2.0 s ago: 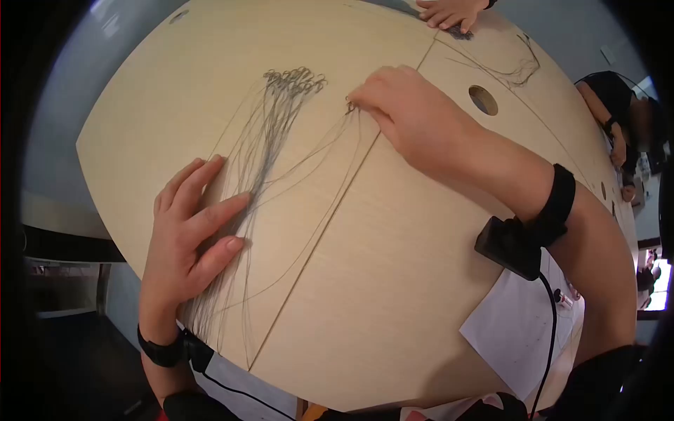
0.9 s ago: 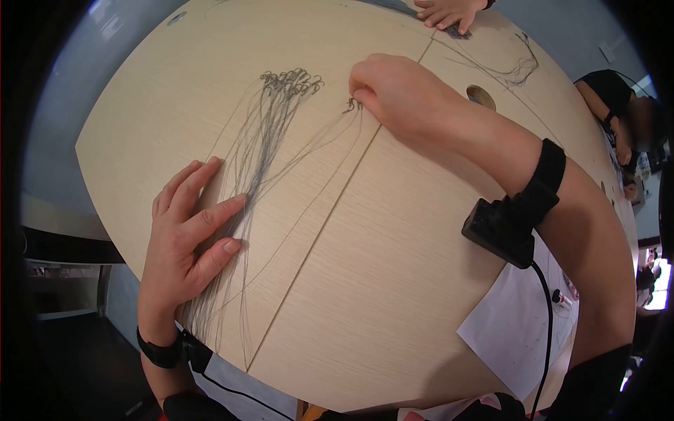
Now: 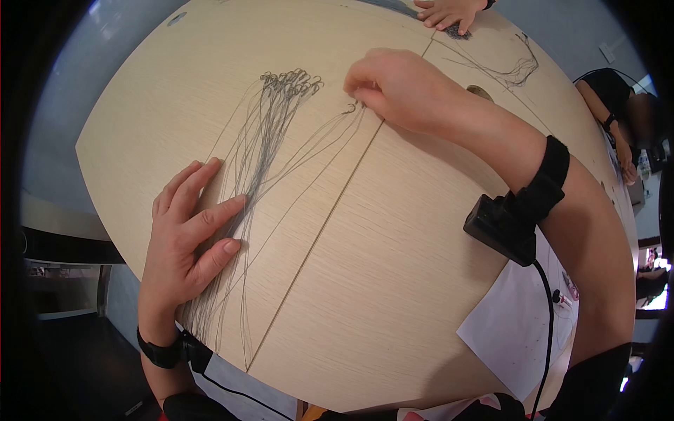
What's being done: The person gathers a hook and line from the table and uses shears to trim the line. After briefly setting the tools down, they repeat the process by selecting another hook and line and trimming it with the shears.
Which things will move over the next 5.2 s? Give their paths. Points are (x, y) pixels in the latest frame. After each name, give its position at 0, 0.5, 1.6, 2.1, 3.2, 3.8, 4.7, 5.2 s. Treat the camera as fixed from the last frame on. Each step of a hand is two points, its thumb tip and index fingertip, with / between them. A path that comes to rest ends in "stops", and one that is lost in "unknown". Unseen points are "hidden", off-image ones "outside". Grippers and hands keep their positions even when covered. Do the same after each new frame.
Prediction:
fishing hook with thin line: (314, 145) (315, 146) (319, 142) (318, 137) (331, 94) (418, 69) (481, 167) (608, 220)
right hand: (359, 91)/(358, 89) (365, 85)/(366, 82) (370, 94)/(372, 91) (369, 90)/(373, 88) (384, 48)/(386, 46) outside unknown

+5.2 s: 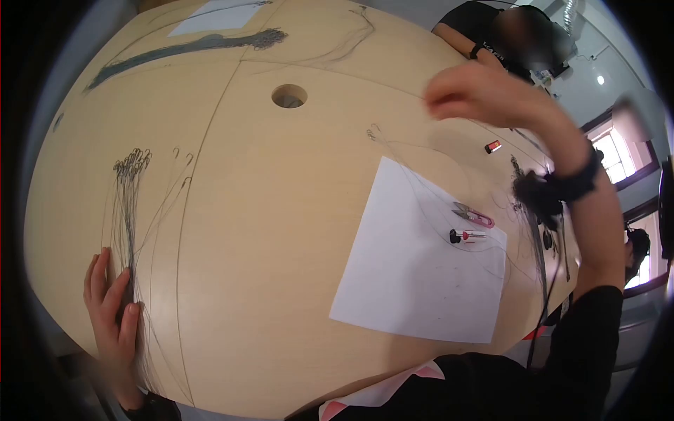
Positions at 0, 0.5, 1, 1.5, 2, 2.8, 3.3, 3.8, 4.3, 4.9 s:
fishing hook with thin line: (448, 153) (401, 148) hidden hidden hidden hidden hidden hidden hidden hidden
bundle of fishing hooks with lines: (131, 242) (131, 242) (131, 242) (131, 242) (131, 242) (137, 257) stops
right hand: (440, 112)/(439, 107) (344, 89)/(342, 82) (179, 216)/(169, 174) (148, 199)/(144, 162) (139, 206)/(135, 164) (160, 196)/(157, 158) (173, 190)/(174, 157) (156, 156)/(147, 150) (162, 148)/(144, 149) (148, 150)/(146, 150)

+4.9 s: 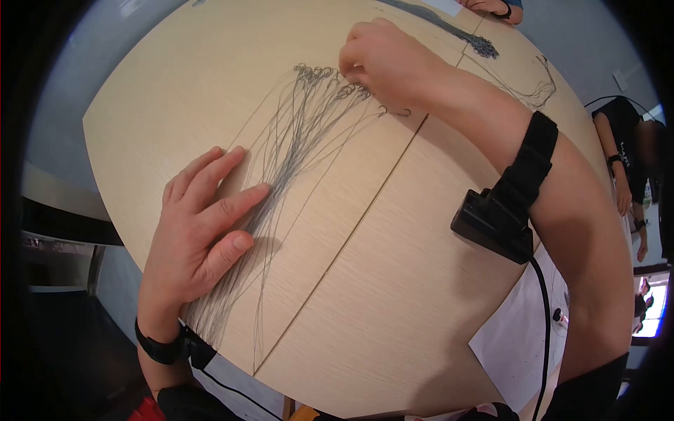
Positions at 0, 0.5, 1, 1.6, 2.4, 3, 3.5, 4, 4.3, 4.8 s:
fishing hook with thin line: (314, 124) (314, 125) (313, 124) (317, 123) (317, 117) (321, 117) (321, 117) (336, 111) (339, 108) (365, 80)
right hand: (357, 71)/(352, 70) (358, 66)/(361, 67) (352, 64)/(354, 64) (357, 65)/(359, 64) (360, 54)/(357, 54) (364, 60)/(366, 60) (362, 66)/(365, 66) (387, 57)/(396, 57) (396, 65)/(406, 65) outside

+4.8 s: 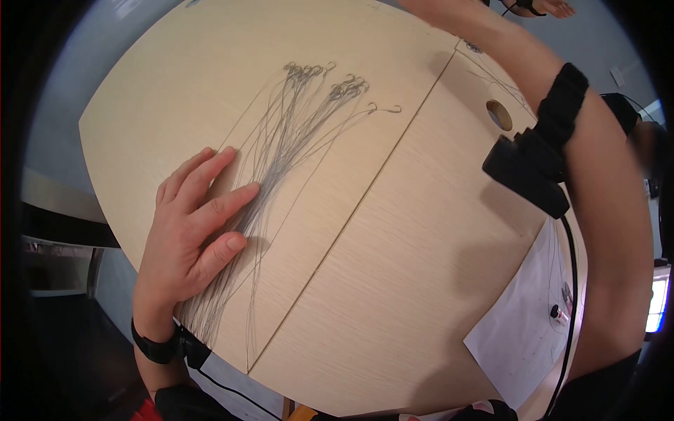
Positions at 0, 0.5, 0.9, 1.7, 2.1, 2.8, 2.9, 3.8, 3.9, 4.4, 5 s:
fishing hook with thin line: (342, 84) (425, 67) (435, 149) (573, 251) (560, 274) (533, 313) stops
left hand: (247, 238)/(245, 192) (242, 238)/(241, 188) (243, 237)/(244, 187) (226, 221)/(239, 171) (240, 233)/(245, 180) (241, 239)/(241, 189) (237, 238)/(240, 188) (229, 232)/(239, 186) (228, 232)/(239, 187) (225, 229)/(240, 189) (225, 225)/(241, 184)

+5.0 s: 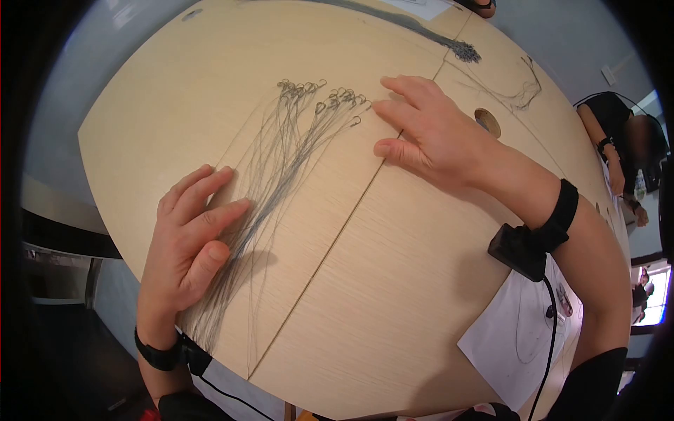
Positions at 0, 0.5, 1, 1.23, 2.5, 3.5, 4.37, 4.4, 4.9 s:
left hand: (231, 246)/(242, 205) (235, 249)/(243, 207) (235, 247)/(240, 209) (228, 237)/(240, 201) (141, 253)/(144, 201) (214, 176)/(217, 142) (208, 178)/(211, 143) (206, 179)/(210, 143) (160, 320)/(147, 261)
right hand: (382, 152)/(386, 108) (375, 161)/(376, 118) (387, 129)/(373, 114) (456, 98)/(440, 78) (602, 308)/(603, 304) (575, 304)/(577, 291) (244, 149)/(227, 136) (246, 145)/(229, 133) (305, 94)/(284, 86)

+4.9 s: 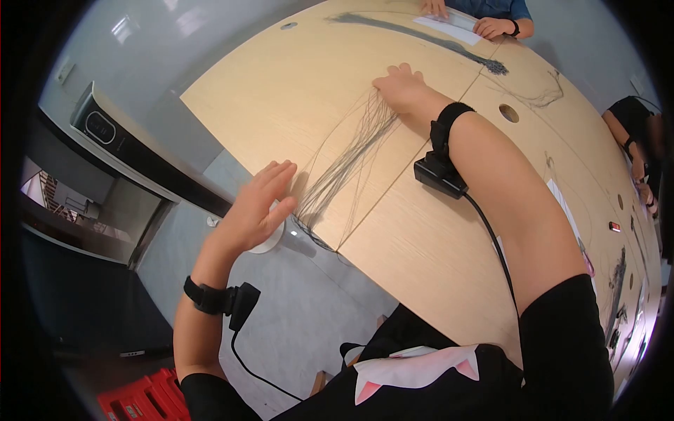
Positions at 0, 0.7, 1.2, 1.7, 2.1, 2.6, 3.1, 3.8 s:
left hand: (293, 198)/(292, 165) (289, 215)/(296, 178) (371, 274)/(391, 248) (449, 306)/(470, 282) (507, 313)/(518, 279) (505, 319)/(515, 288) stops
right hand: (393, 96)/(379, 91) (534, 78)/(529, 66) (557, 167)/(566, 171) (545, 170)/(542, 160) (565, 166)/(565, 172) (549, 158)/(557, 161) (549, 158)/(547, 161) (551, 153)/(556, 156)

